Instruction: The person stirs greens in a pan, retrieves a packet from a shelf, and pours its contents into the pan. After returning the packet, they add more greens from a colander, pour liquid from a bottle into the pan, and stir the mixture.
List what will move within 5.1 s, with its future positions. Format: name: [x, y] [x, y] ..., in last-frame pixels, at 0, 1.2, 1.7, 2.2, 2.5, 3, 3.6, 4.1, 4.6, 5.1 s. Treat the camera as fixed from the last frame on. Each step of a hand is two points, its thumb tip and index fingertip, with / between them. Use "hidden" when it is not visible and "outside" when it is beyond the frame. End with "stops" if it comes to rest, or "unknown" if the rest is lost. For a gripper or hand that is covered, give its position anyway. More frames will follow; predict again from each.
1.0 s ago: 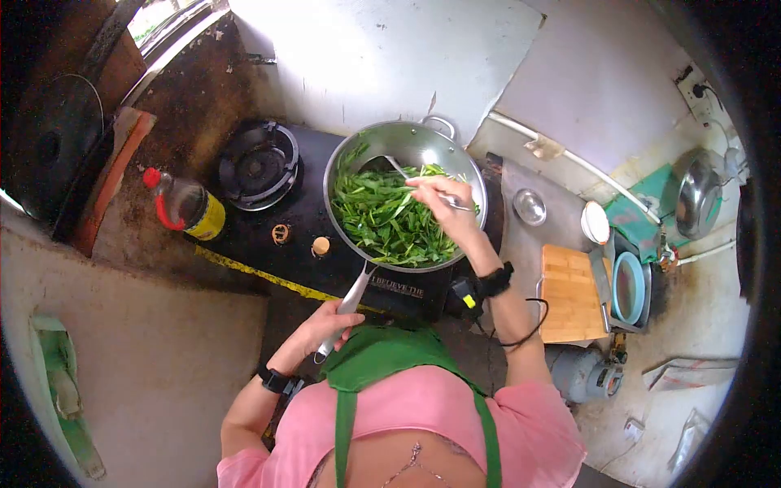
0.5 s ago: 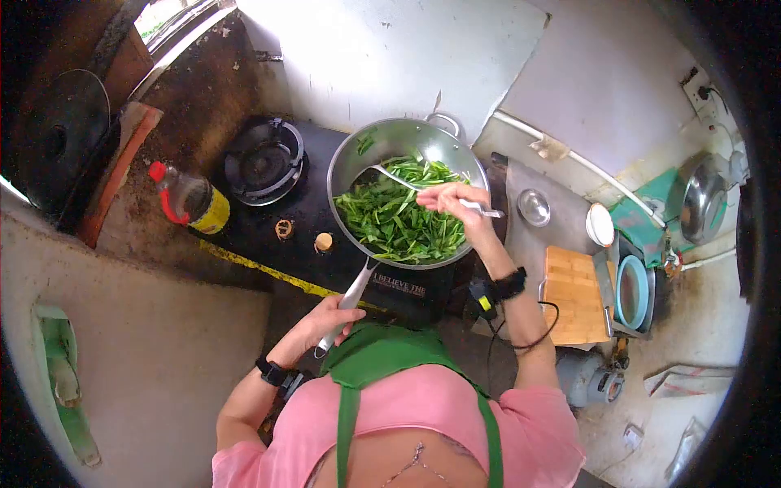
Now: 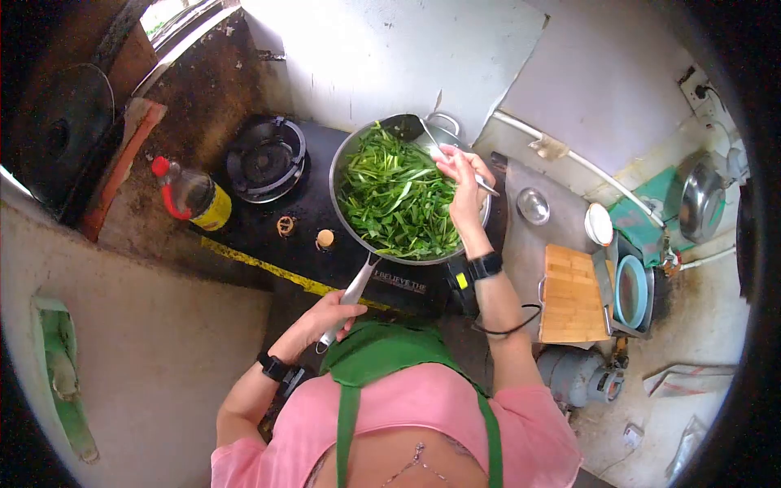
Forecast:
metal spatula: [434, 143] [449, 167] [455, 190] [462, 188] [446, 223] [454, 212] [471, 213] [435, 216] [429, 230] [426, 184]
right hand: [458, 156]/[449, 159] [457, 197]/[450, 193] [478, 218]/[471, 215] [483, 206]/[471, 206] [459, 247]/[455, 248] [481, 227]/[471, 229] [478, 230]/[474, 234] [440, 244]/[440, 243] [438, 254]/[437, 256] [441, 191]/[431, 191]

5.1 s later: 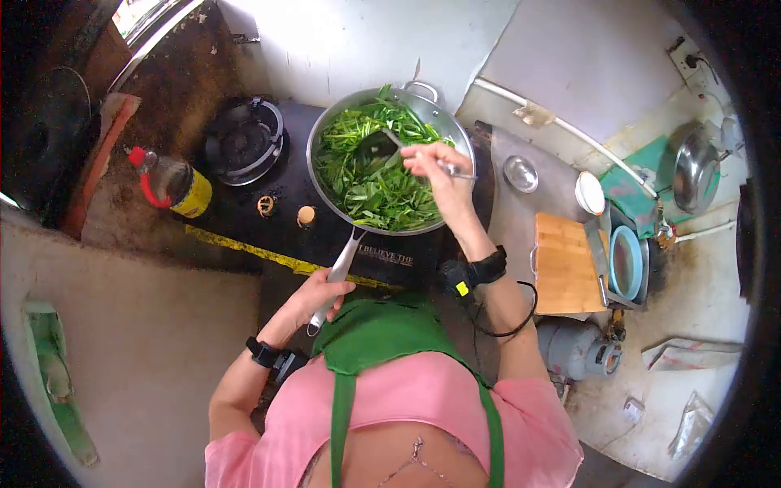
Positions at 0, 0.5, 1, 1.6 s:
metal spatula: [403, 149] [400, 164] [450, 142] [440, 137]
right hand: [418, 155]/[409, 156] [407, 190]/[400, 189] [461, 158]/[452, 158] [450, 155]/[441, 155]

